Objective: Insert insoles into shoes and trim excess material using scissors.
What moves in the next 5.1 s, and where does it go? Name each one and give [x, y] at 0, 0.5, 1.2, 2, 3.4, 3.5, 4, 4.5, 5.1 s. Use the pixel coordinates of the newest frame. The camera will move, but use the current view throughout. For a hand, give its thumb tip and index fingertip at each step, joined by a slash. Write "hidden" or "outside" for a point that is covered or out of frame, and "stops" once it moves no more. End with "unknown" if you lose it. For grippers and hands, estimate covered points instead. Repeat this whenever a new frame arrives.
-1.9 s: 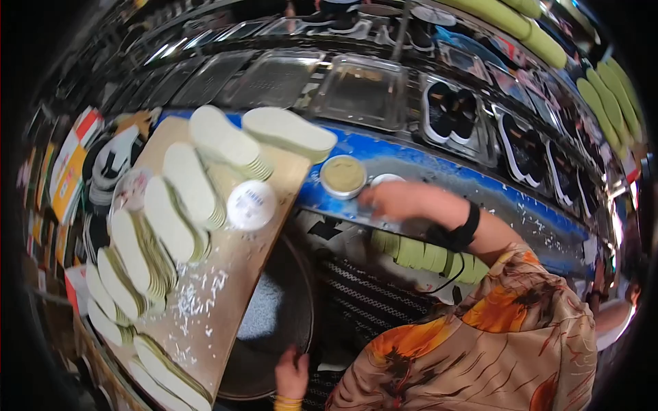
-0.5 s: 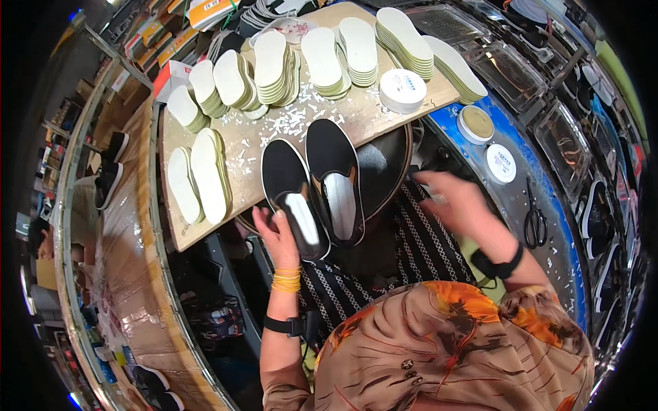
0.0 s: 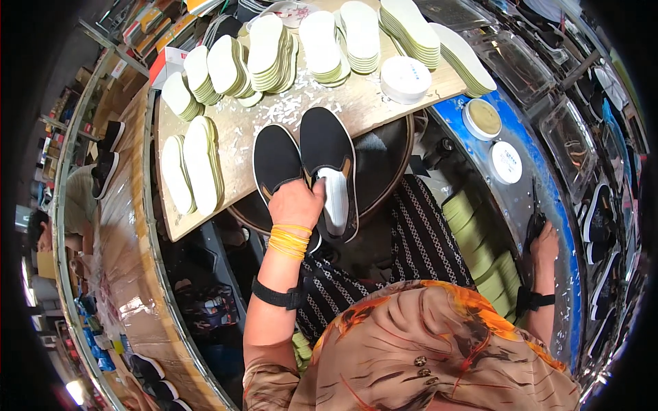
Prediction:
black slip-on shoe with white sole: [280, 170] [275, 185] [291, 235] [325, 274] [322, 219] [326, 218] [345, 184] [350, 195] [344, 176]
black slip-on shoe with white sole: [331, 170] [245, 224] [242, 277] [264, 285] [267, 249] [272, 248] [272, 203] [272, 176] [272, 176]
black-handled scissors: [536, 218] [534, 213] [351, 199] [331, 208] [538, 229] stops
left hand: [321, 181]/[300, 187] [244, 231]/[249, 219] [254, 265]/[261, 252] [267, 266]/[276, 254] [300, 242]/[312, 234] [303, 240]/[314, 232] [259, 226]/[251, 221] [310, 166]/[307, 159] [314, 179]/[312, 174]
right hand: [539, 235]/[549, 222] [538, 234]/[546, 216] [353, 229]/[349, 187] [349, 229]/[337, 190] [362, 183]/[353, 151] [312, 182]/[312, 159] [354, 141]/[360, 104] [360, 179]/[361, 124] [362, 195]/[364, 141]

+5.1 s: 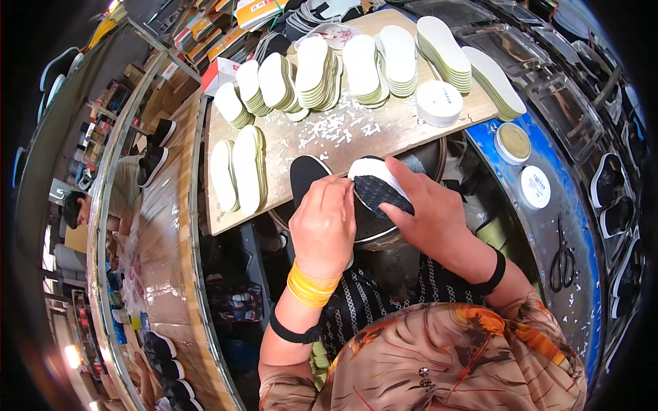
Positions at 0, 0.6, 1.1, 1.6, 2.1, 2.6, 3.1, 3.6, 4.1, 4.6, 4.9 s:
black slip-on shoe with white sole: [380, 193] [401, 219] [402, 190] [406, 182] [415, 186] [413, 185] [419, 197] [409, 180] [422, 193] [411, 183] [424, 189]
left hand: [346, 188]/[344, 183] [312, 162]/[307, 168] [372, 176]/[373, 169] [377, 166]/[374, 164] [380, 164]/[379, 160] [380, 177]/[381, 172] [348, 150]/[342, 152] [376, 170]/[374, 165] [360, 157]/[357, 156] [379, 169]/[375, 168] [354, 150]/[351, 149]
right hand: [388, 206]/[390, 158] [407, 225]/[404, 183] [408, 198]/[408, 156] [413, 196]/[410, 155] [419, 190]/[423, 148] [419, 199]/[417, 159] [421, 193]/[422, 152] [416, 194]/[413, 153] [424, 190]/[430, 146] [415, 195]/[416, 152] [425, 186]/[428, 143]

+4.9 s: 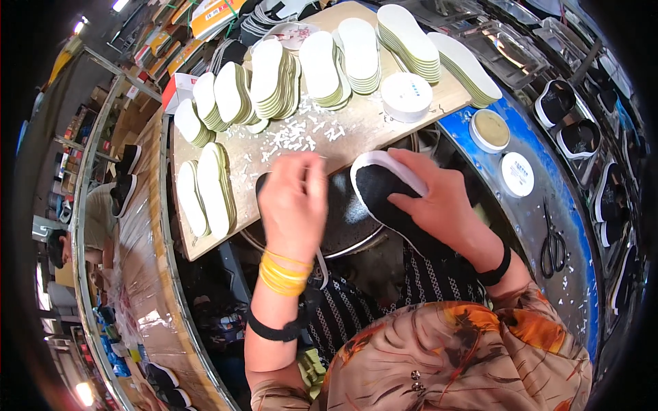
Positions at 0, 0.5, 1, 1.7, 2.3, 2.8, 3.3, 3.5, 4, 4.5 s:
black slip-on shoe with white sole: [396, 200] [385, 199] [392, 203] [383, 191] [407, 194] [253, 270] [285, 210] [282, 224] stops
black slip-on shoe with white sole: [261, 193] [261, 193] [261, 193] [261, 193] [261, 193] [261, 193] [315, 209] [319, 199] stops
left hand: [314, 166]/[310, 166] [350, 185]/[351, 180] [314, 171]/[307, 171] [351, 185]/[349, 183] [363, 228]/[372, 228] [248, 300]/[242, 274] [309, 234]/[302, 218] [279, 262]/[277, 244] [210, 135]/[196, 126] [192, 129]/[190, 133]
right hand: [397, 196]/[396, 149] [388, 204]/[385, 160] [396, 210]/[388, 167] [387, 206]/[381, 163] [431, 147]/[413, 107] [313, 226]/[322, 180] [345, 201]/[334, 170] [354, 189]/[351, 164] [221, 109]/[214, 101] [213, 103]/[214, 104]

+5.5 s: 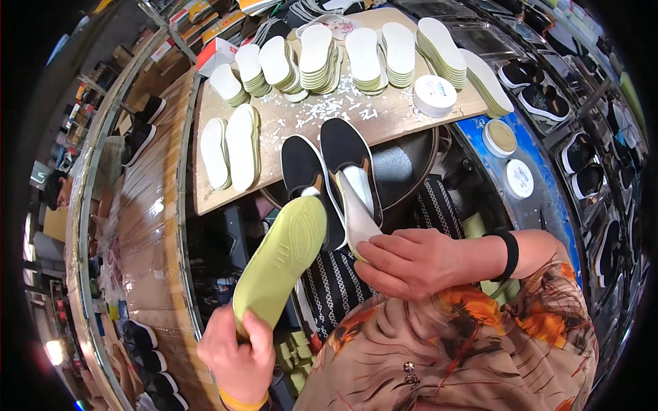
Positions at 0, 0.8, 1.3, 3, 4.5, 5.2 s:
black slip-on shoe with white sole: [308, 183] [308, 183] [307, 178] hidden hidden [137, 189]
black slip-on shoe with white sole: [349, 164] [349, 164] [348, 160] hidden hidden [141, 158]
black slip-on shoe with white sole: [521, 74] [521, 74] [521, 74] [521, 74] [480, 36] [458, 39]
black slip-on shoe with white sole: [544, 102] [544, 102] [544, 102] [544, 102] [502, 60] [496, 48]
white and green insole: [280, 262] [308, 214] [311, 199] hidden hidden hidden
white and green insole: [357, 216] [362, 195] [355, 181] hidden hidden hidden
left hand: [256, 303]/[253, 305] [310, 250]/[314, 227] [323, 227]/[321, 228] [324, 159]/[323, 152] [340, 222]/[336, 218] [344, 193]/[337, 184]
right hand: [379, 271]/[366, 260] [388, 232]/[371, 223] [375, 211]/[374, 208] [535, 283]/[533, 282] [484, 39]/[496, 33] [492, 64]/[496, 69]

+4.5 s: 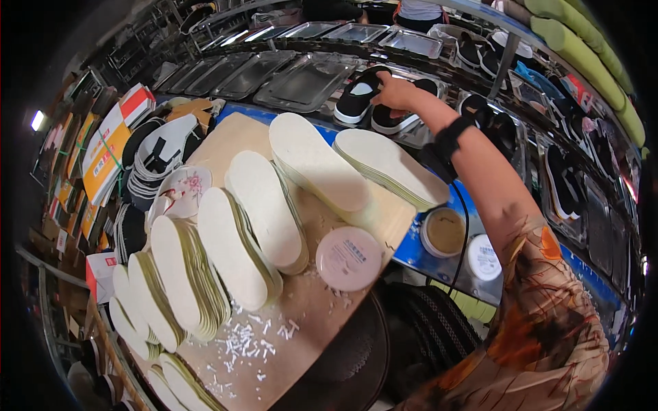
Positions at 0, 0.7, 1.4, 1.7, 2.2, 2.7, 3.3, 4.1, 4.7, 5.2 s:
black slip-on shoe with white sole: [359, 96] [366, 217] outside [275, 408] outside outside outside outside outside outside
black slip-on shoe with white sole: [401, 113] [437, 177] [323, 391] [322, 388] outside outside outside outside [317, 381] outside
black-handled scissors: [526, 272] [526, 272] [526, 272] [517, 264] [533, 257] [321, 407] [329, 410] [517, 253] hidden hidden
left hand: outside/[331, 410] outside/[311, 399] outside outside outside outside outside outside outside outside
right hand: [369, 100]/[377, 77] [462, 273]/[462, 253] [504, 299]/[505, 288] [535, 279]/[535, 271] [528, 277]/[521, 260] outside outside [510, 267]/[514, 252] [489, 292]/[488, 267] [283, 286]/[256, 247]

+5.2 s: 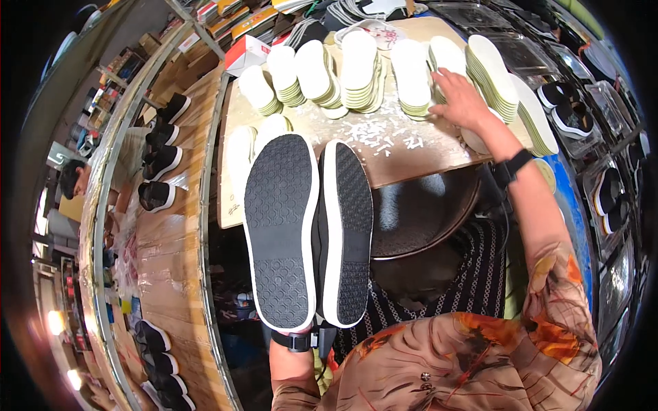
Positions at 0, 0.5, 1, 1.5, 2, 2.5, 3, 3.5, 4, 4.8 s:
black slip-on shoe with white sole: [347, 232] [326, 196] [345, 214] [345, 214] [345, 214] [345, 214] [341, 206] [339, 207] [232, 245] [161, 211]
black slip-on shoe with white sole: [282, 231] [370, 222] [395, 203] [395, 203] [395, 203] [395, 203] [391, 190] [390, 191] [289, 234] [158, 193]
white and green insole: [410, 72] [410, 72] [410, 69] [394, 60] [272, 287] [350, 237] [353, 222] [366, 257] hidden hidden
white and green insole: [447, 59] [447, 59] [450, 61] [451, 60] [489, 217] [407, 250] [396, 227] [395, 242] [282, 284] hidden
left hand: [305, 256]/[319, 252] [356, 236]/[348, 233] [427, 112]/[420, 86] [402, 76]/[397, 70] [190, 301]/[202, 295] [360, 276]/[361, 259] [365, 255]/[362, 255] [385, 228]/[369, 246] [259, 273]/[258, 266] [144, 214]/[144, 206]
right hand: [436, 106]/[436, 74] [427, 106]/[429, 92] [444, 107]/[444, 92] [450, 89]/[448, 87] [561, 190]/[550, 176] [424, 290]/[408, 280] [418, 243]/[413, 243] [413, 248]/[410, 247] [432, 206]/[421, 197] [410, 244]/[405, 240]

